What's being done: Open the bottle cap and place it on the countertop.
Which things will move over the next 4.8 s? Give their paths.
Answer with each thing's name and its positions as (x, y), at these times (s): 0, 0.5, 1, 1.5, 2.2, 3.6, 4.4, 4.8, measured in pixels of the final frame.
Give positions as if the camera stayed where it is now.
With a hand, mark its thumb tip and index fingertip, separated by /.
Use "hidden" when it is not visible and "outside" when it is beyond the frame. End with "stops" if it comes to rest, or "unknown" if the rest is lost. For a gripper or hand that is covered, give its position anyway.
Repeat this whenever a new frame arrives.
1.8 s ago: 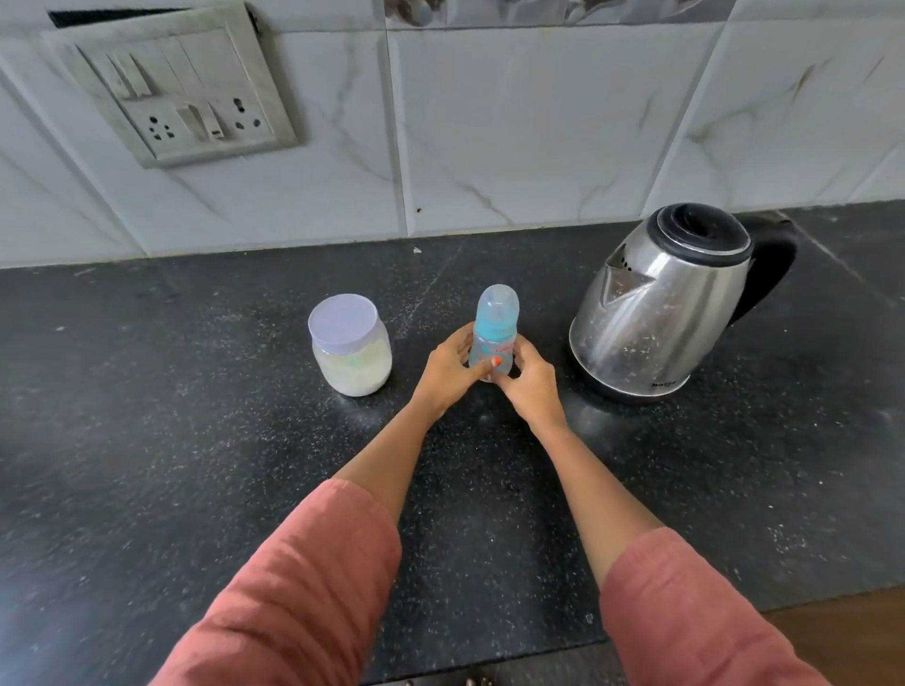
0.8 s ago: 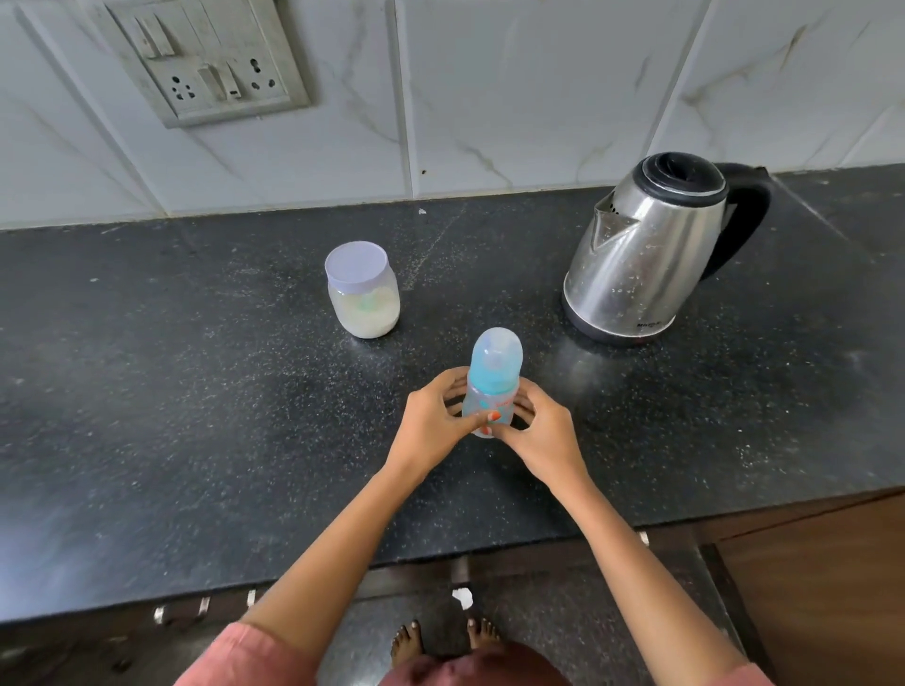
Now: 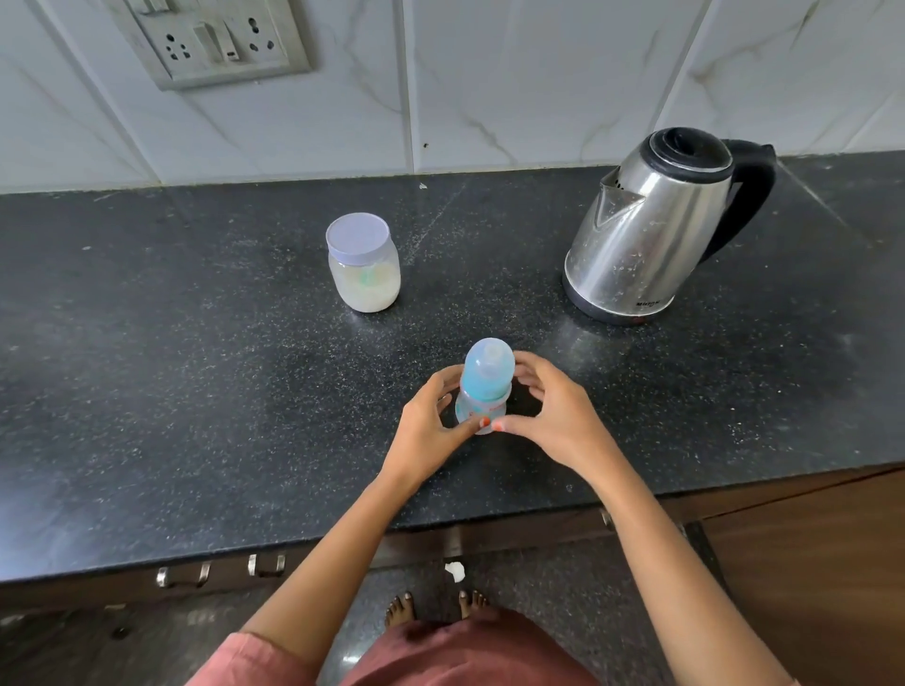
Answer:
blue bottle cap with clear dome: (488, 369) (478, 371) (481, 381) (483, 372) (481, 379) (520, 335) (610, 375) (610, 371)
left hand: (490, 418)/(471, 367) (496, 417)/(487, 378) (499, 418)/(486, 385) (497, 418)/(488, 377) (497, 420)/(485, 377) (498, 421)/(484, 366) (497, 420)/(483, 369) (498, 431)/(472, 364)
right hand: (490, 424)/(509, 351) (466, 389)/(475, 335) (496, 406)/(462, 381) (482, 377)/(469, 345) (501, 376)/(454, 374) (509, 346)/(502, 300) (605, 386)/(610, 343) (578, 361)/(589, 308)

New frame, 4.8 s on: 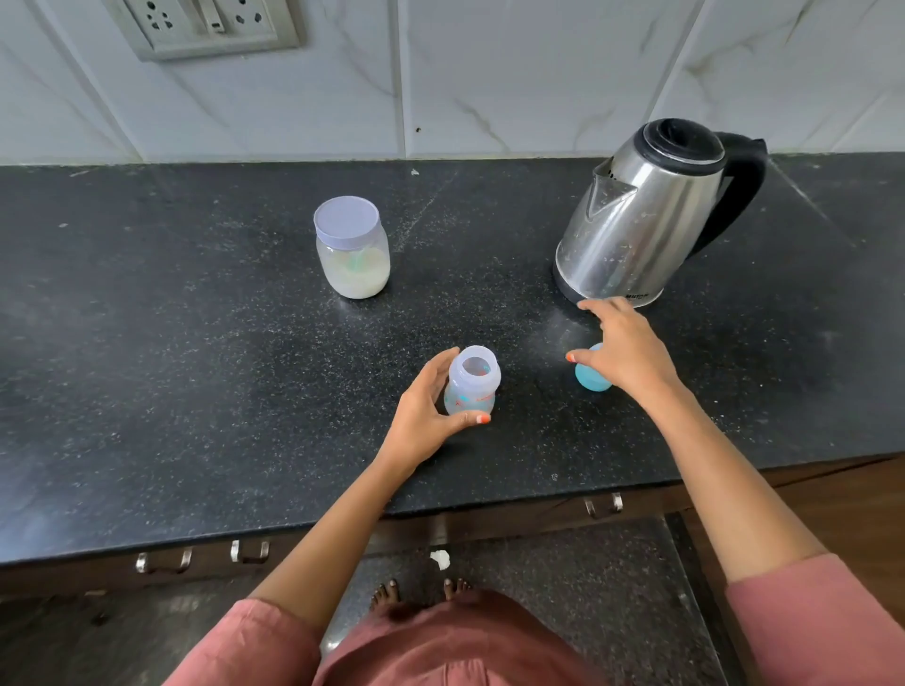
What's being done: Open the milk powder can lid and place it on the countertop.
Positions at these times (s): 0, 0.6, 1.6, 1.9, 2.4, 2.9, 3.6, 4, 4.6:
clear jar of milk powder: (353, 260) (353, 260) (343, 295) (333, 350) (327, 390) (314, 391) stops
round lavender jar lid: (346, 219) (346, 219) (341, 251) (327, 309) (322, 358) (307, 354) stops
left hand: (486, 420)/(462, 353) (359, 298)/(320, 255) (351, 324)/(312, 253) (341, 386)/(300, 307) (336, 428)/(295, 350) (345, 422)/(305, 340) (349, 406)/(306, 340) (350, 408)/(306, 339) (353, 391)/(309, 341)
right hand: (568, 352)/(580, 299) (395, 282)/(399, 241) (353, 310)/(365, 235) (340, 373)/(355, 289) (332, 419)/(350, 336) (292, 387)/(313, 310) (294, 396)/(300, 334) (300, 398)/(293, 336) (266, 371)/(287, 325)

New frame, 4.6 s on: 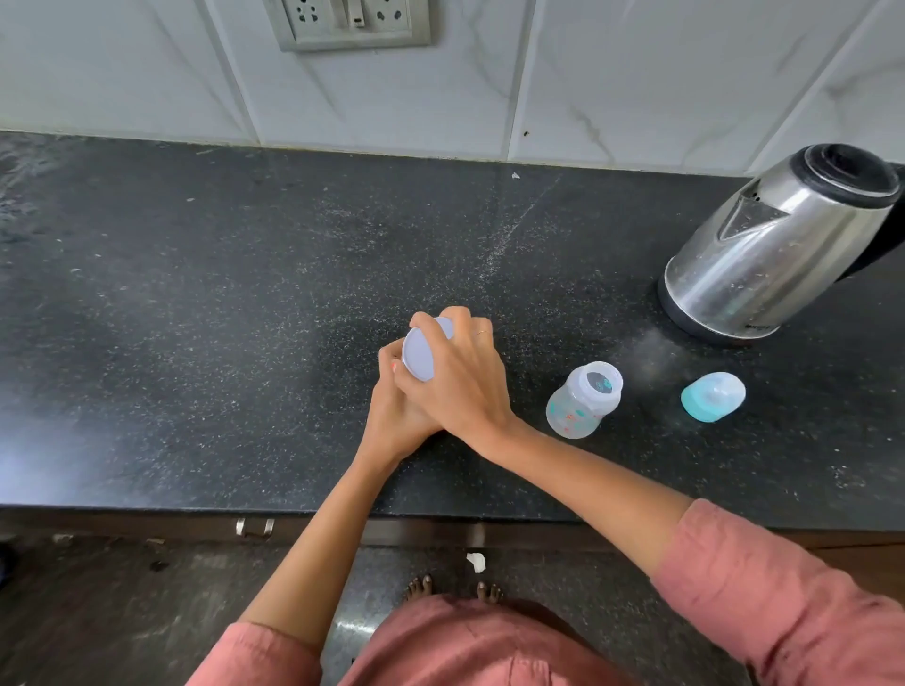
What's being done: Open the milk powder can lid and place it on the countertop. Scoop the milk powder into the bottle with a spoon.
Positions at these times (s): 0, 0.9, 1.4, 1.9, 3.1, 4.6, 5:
round lavender jar lid: (428, 348) (442, 355) (435, 364) (432, 360) (432, 354) (456, 278) (458, 277)
left hand: (475, 391)/(427, 336) (472, 411)/(431, 334) stops
right hand: (394, 362)/(413, 319) (412, 329)/(429, 288) (454, 400)/(394, 355) (441, 389)/(400, 333) (426, 384)/(403, 316) (451, 306)/(451, 248) (451, 299)/(446, 281)

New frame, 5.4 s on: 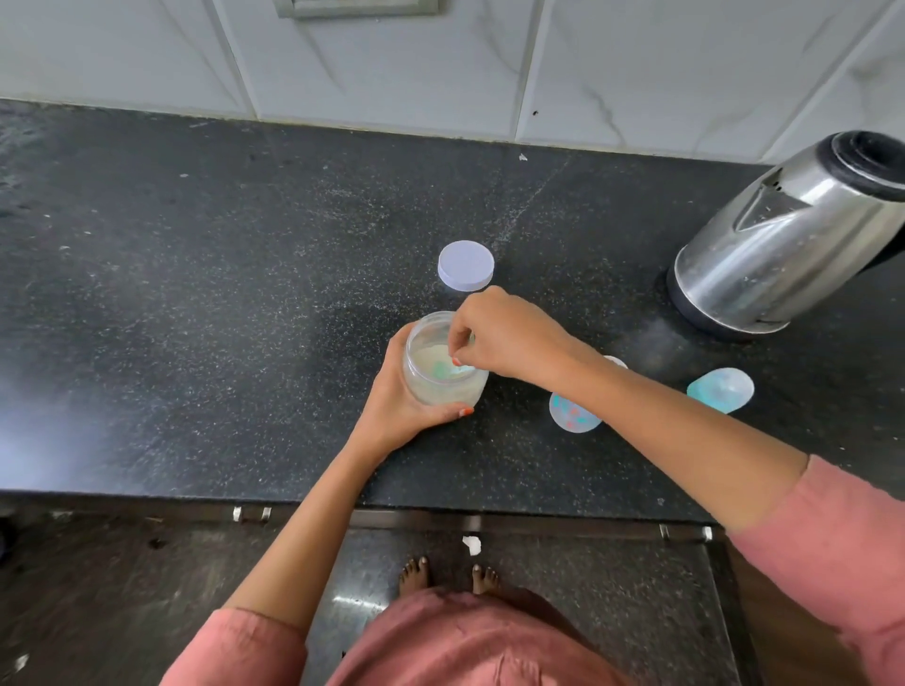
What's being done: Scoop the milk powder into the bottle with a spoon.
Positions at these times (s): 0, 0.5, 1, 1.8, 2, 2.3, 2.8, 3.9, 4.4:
right hand: (460, 347)/(450, 351) (468, 320)/(451, 318) (452, 312)/(439, 324) (451, 352)/(446, 354) (452, 358)/(449, 364) (455, 356)/(452, 362) (451, 363)/(450, 368) (449, 347)/(447, 350) (484, 336)/(483, 335)

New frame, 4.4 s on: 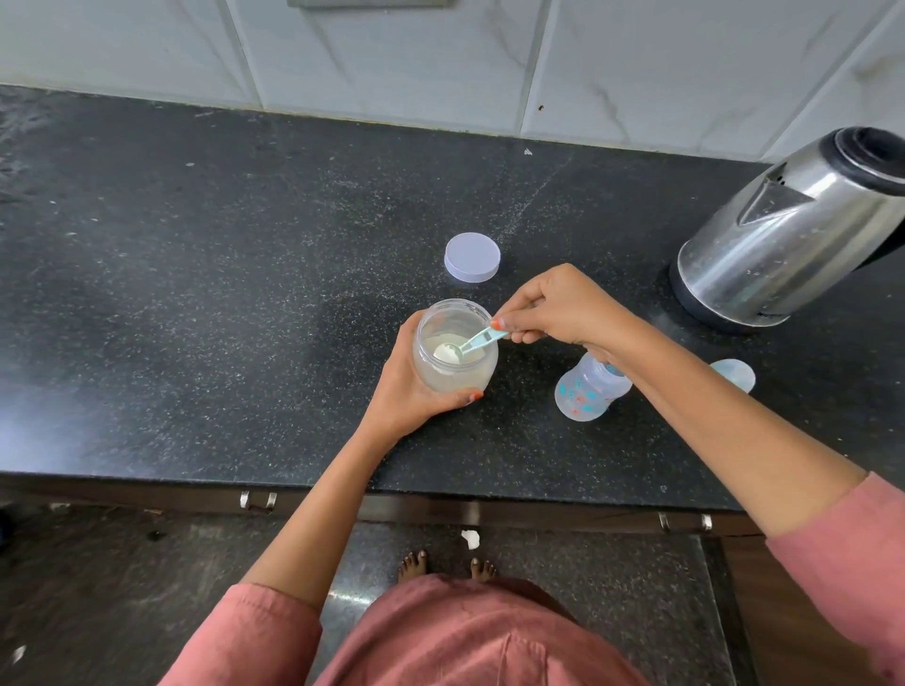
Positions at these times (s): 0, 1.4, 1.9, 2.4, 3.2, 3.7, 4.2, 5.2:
small light blue measuring spoon: (471, 344) (457, 365) (456, 369) (455, 369) (459, 361) (453, 369) (451, 372) (482, 339)
right hand: (494, 323)/(492, 323) (459, 353)/(455, 360) (455, 353)/(454, 354) (452, 352)/(451, 353) (458, 343)/(456, 341) (456, 349)/(454, 347) (447, 355)/(449, 355) (513, 334)/(514, 327)

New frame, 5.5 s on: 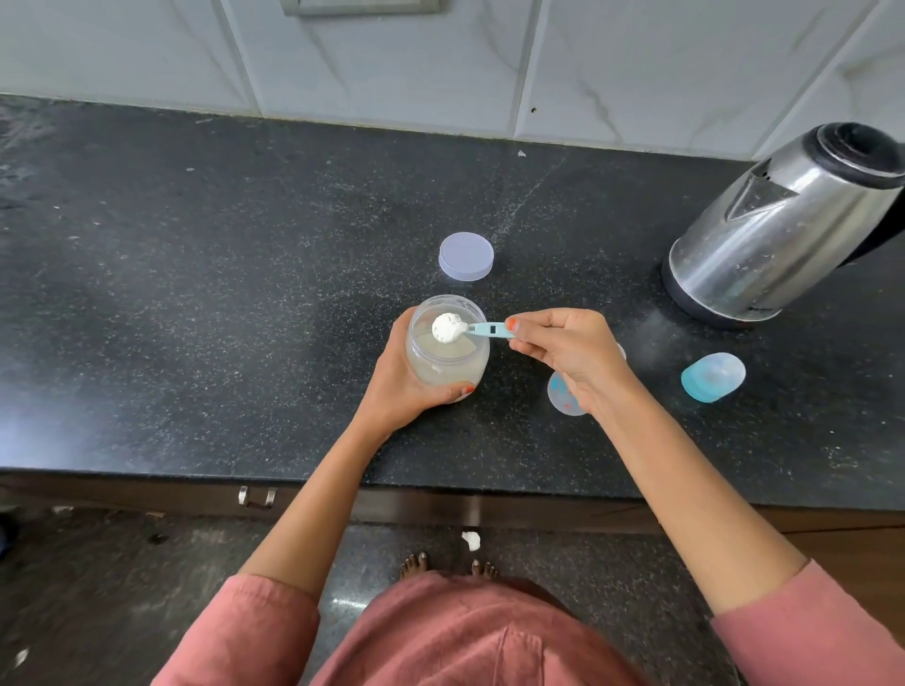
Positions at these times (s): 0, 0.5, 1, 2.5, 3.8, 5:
clear printed baby bottle: (568, 395) (568, 395) (568, 395) (568, 395) (520, 404) (413, 331)
small light blue measuring spoon: (472, 328) (475, 326) (477, 325) (508, 302) (504, 307) (473, 282)
left hand: (474, 387)/(442, 307) (473, 388)/(441, 308) (471, 387)/(440, 308) (545, 397)/(535, 361) (551, 427)/(527, 369) (447, 349)/(419, 303)
right hand: (507, 325)/(506, 318) (512, 327)/(508, 319) (512, 331)/(509, 323) (546, 297)/(542, 294) (539, 299)/(537, 294) (515, 275)/(511, 270)

